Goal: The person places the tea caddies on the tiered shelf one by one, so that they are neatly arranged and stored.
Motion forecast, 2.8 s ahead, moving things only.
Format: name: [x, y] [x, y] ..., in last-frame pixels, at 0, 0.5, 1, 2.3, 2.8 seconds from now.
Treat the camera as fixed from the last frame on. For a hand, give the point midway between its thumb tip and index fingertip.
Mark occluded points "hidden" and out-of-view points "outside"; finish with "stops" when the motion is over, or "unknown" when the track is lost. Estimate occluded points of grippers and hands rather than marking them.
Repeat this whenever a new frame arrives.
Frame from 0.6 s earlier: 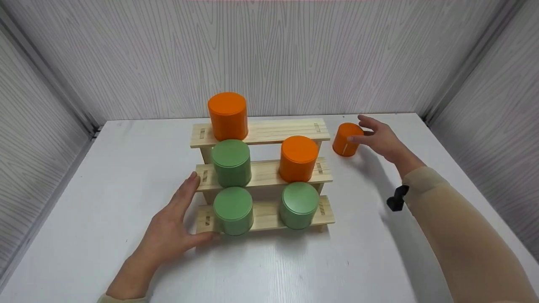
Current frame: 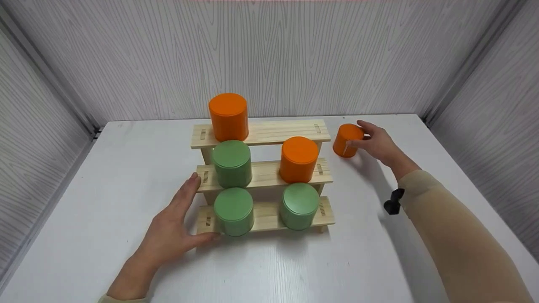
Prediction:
orange cylindrical tea caddy: [348, 141] [348, 140] [349, 141] [368, 124] [362, 115]
right hand: [348, 127] [348, 128] [349, 129] [371, 110] [364, 101]

